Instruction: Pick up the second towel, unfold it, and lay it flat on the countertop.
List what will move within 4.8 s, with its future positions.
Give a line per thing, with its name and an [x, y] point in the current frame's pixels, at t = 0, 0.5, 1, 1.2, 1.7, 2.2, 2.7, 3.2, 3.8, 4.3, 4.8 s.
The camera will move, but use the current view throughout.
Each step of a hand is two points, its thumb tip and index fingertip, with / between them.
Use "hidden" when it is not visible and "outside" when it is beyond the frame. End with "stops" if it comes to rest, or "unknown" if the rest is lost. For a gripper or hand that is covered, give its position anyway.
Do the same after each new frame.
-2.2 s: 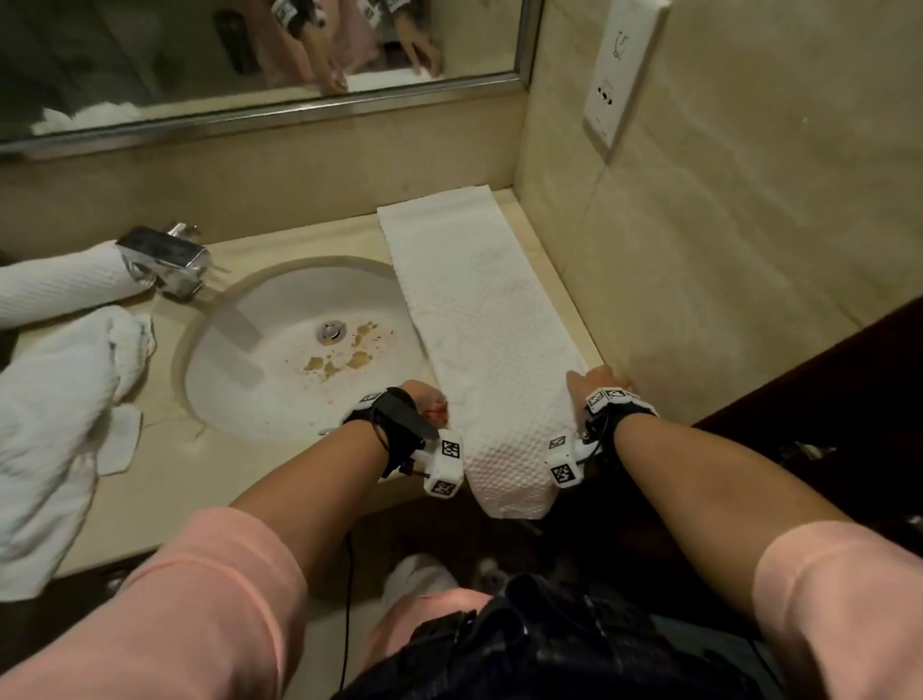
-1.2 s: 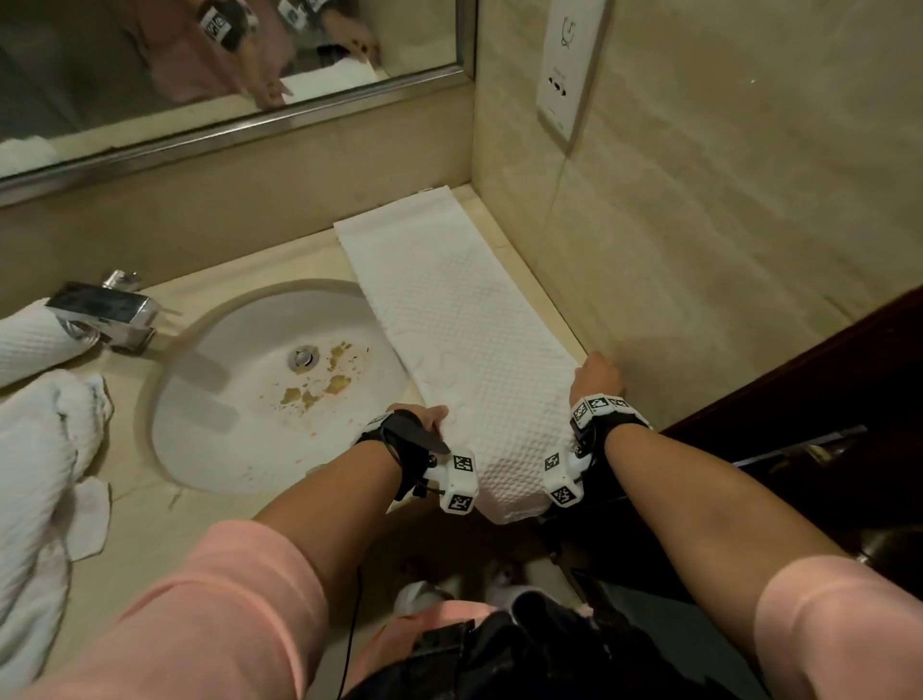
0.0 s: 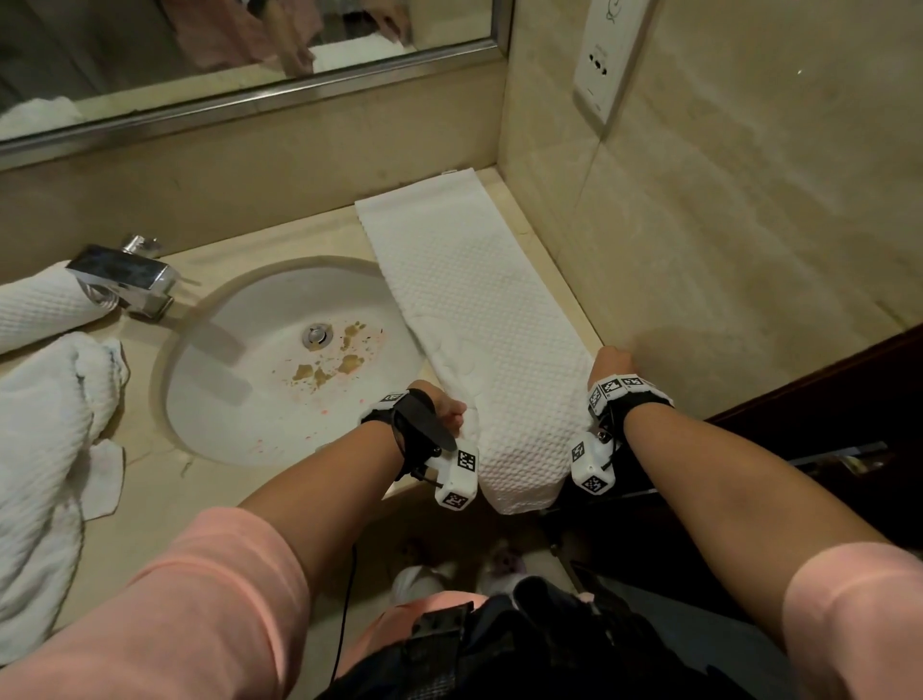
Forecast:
white textured towel: [476, 325] [475, 326] [474, 328] [469, 334] [462, 329] [462, 324] [464, 331] [473, 340] stops

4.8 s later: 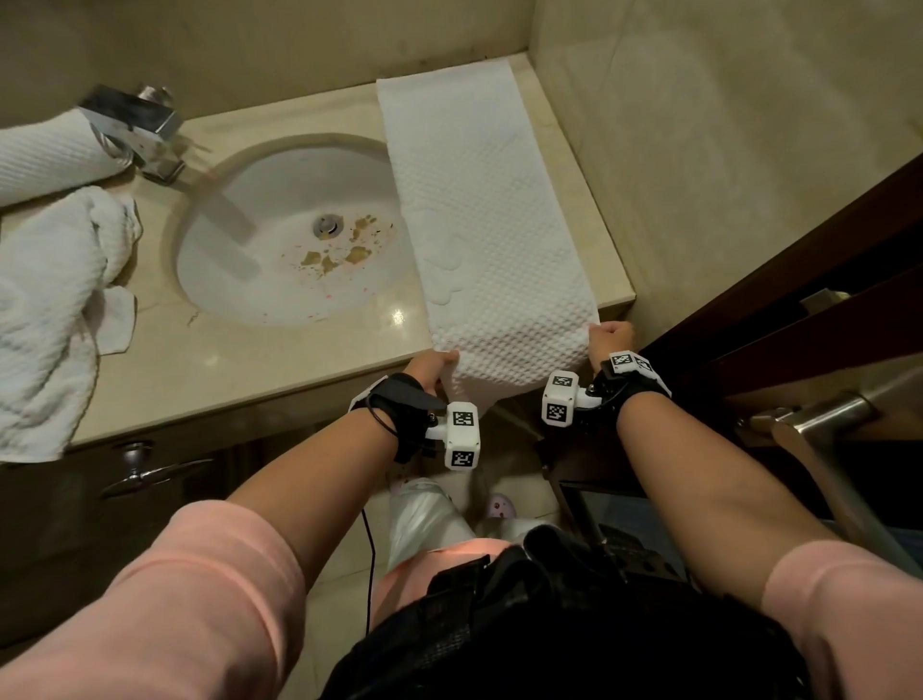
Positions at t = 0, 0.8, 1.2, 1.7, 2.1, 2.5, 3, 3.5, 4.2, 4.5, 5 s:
white textured towel: [483, 227] [484, 253] [484, 254] [488, 256] [486, 246] [484, 238] [485, 238] [489, 263] [485, 309] [482, 319] [496, 314]
left hand: [460, 358]/[459, 362] [462, 355]/[457, 392] [457, 343]/[462, 407] [460, 404]/[460, 397] [450, 398]/[451, 390] [446, 383]/[443, 374] [464, 392]/[454, 376] [452, 378]/[442, 370] [453, 449]/[464, 445] [459, 490]/[463, 475] [435, 481]/[432, 468]
right hand: [594, 326]/[595, 329] [595, 354]/[604, 348] [590, 366]/[596, 366] [591, 368]/[591, 369] unknown

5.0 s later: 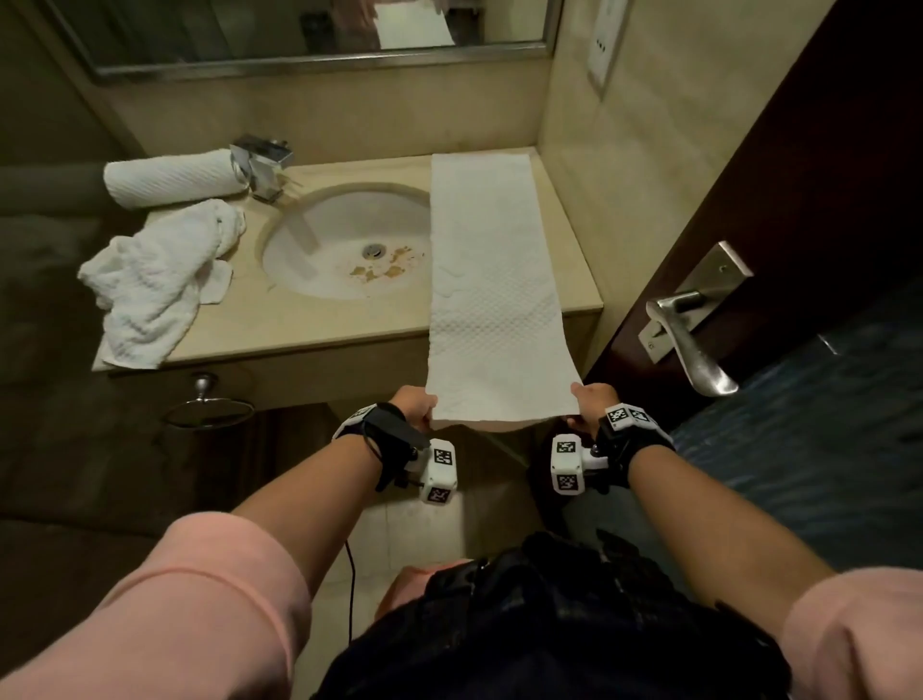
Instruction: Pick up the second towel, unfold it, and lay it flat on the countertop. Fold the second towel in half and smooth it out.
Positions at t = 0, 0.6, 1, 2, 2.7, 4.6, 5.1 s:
white textured towel: [493, 284] [496, 291] [496, 293] [494, 288] [491, 281] [490, 269] [491, 265]
left hand: [436, 403]/[435, 403] [428, 417]/[444, 402] [442, 429]/[445, 411] [439, 419]/[437, 408] [439, 390]/[427, 404] [455, 376]/[452, 366] [487, 374]/[495, 366]
right hand: [571, 386]/[565, 401] [571, 399]/[565, 406] [582, 401]/[579, 399] [568, 403]/[558, 400] [564, 393]/[567, 401] [551, 383]/[548, 390] unknown

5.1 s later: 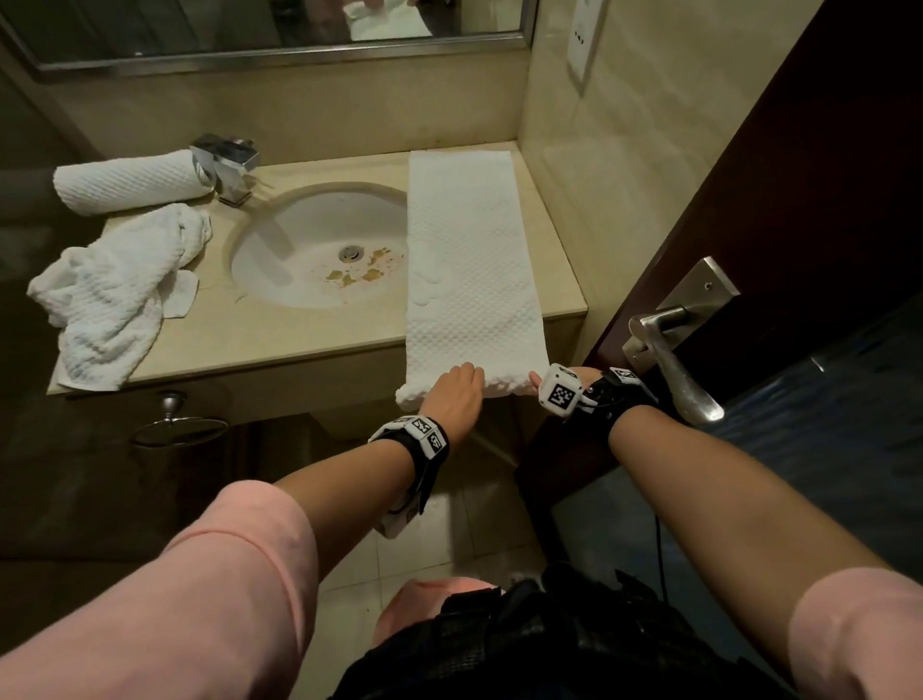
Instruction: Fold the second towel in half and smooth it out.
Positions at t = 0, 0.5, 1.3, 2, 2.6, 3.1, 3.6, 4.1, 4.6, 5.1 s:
white textured towel: [469, 274] [468, 274] [461, 273] [460, 269] [460, 267] [459, 270] [456, 271] [454, 269] stops
left hand: [467, 388]/[476, 379] [472, 385]/[478, 379] [474, 407]/[464, 398] [457, 397]/[458, 387] [456, 400]/[460, 367] [450, 394]/[443, 386] [452, 395]/[443, 391] [449, 383]/[456, 359] [449, 379]/[446, 371] [451, 386]/[441, 375]

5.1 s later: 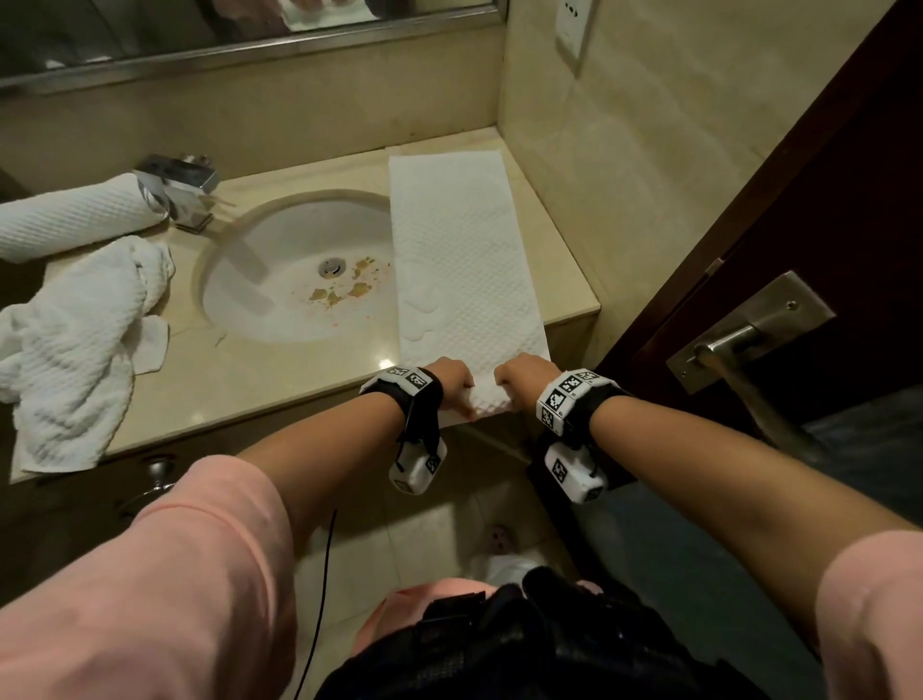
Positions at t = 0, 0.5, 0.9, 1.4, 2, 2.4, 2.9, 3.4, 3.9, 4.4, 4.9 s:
white textured towel: [461, 279] [464, 275] [463, 274] [464, 272] [467, 268] [462, 263] [456, 259] stops
left hand: [475, 415]/[461, 404] [462, 389]/[467, 376] [468, 391]/[463, 380] [465, 391]/[466, 362] [467, 380]/[463, 373] [470, 379]/[463, 368] [474, 385]/[471, 353] [465, 365]/[455, 355] [466, 367]/[451, 355] [463, 380]/[461, 340] [458, 361]/[449, 349]
right hand: [511, 398]/[503, 383] [515, 395]/[509, 379] [512, 383]/[499, 355] [509, 386]/[497, 358] [508, 380]/[502, 348] [503, 371]/[500, 350] [509, 376]/[504, 359] [497, 371]/[493, 338] [493, 369]/[494, 353] [492, 356]/[492, 341] [488, 357]/[489, 330]

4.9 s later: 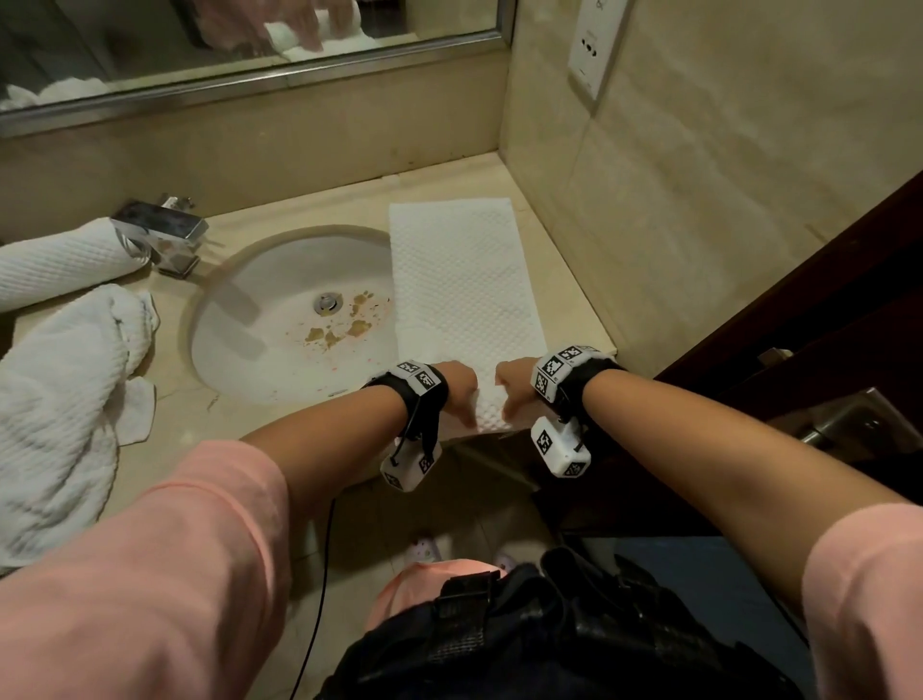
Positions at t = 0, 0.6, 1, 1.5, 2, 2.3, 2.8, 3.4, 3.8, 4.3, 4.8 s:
left hand: [474, 424]/[463, 409] [478, 415]/[462, 401] [480, 414]/[466, 379] [470, 429]/[466, 392] [460, 401]/[459, 398] [473, 411]/[457, 394] [471, 406]/[453, 392] [458, 380]/[457, 381] [462, 378]/[453, 370] [466, 373]/[474, 352] [460, 379]/[466, 369]
right hand: [506, 420]/[504, 385] [547, 427]/[524, 410] [515, 394]/[511, 392] [514, 411]/[509, 392] [510, 411]/[495, 374] [506, 391]/[501, 381] [513, 391]/[496, 380] [504, 382]/[486, 359] [502, 381]/[504, 352] [497, 373]/[508, 358] [491, 373]/[505, 355]

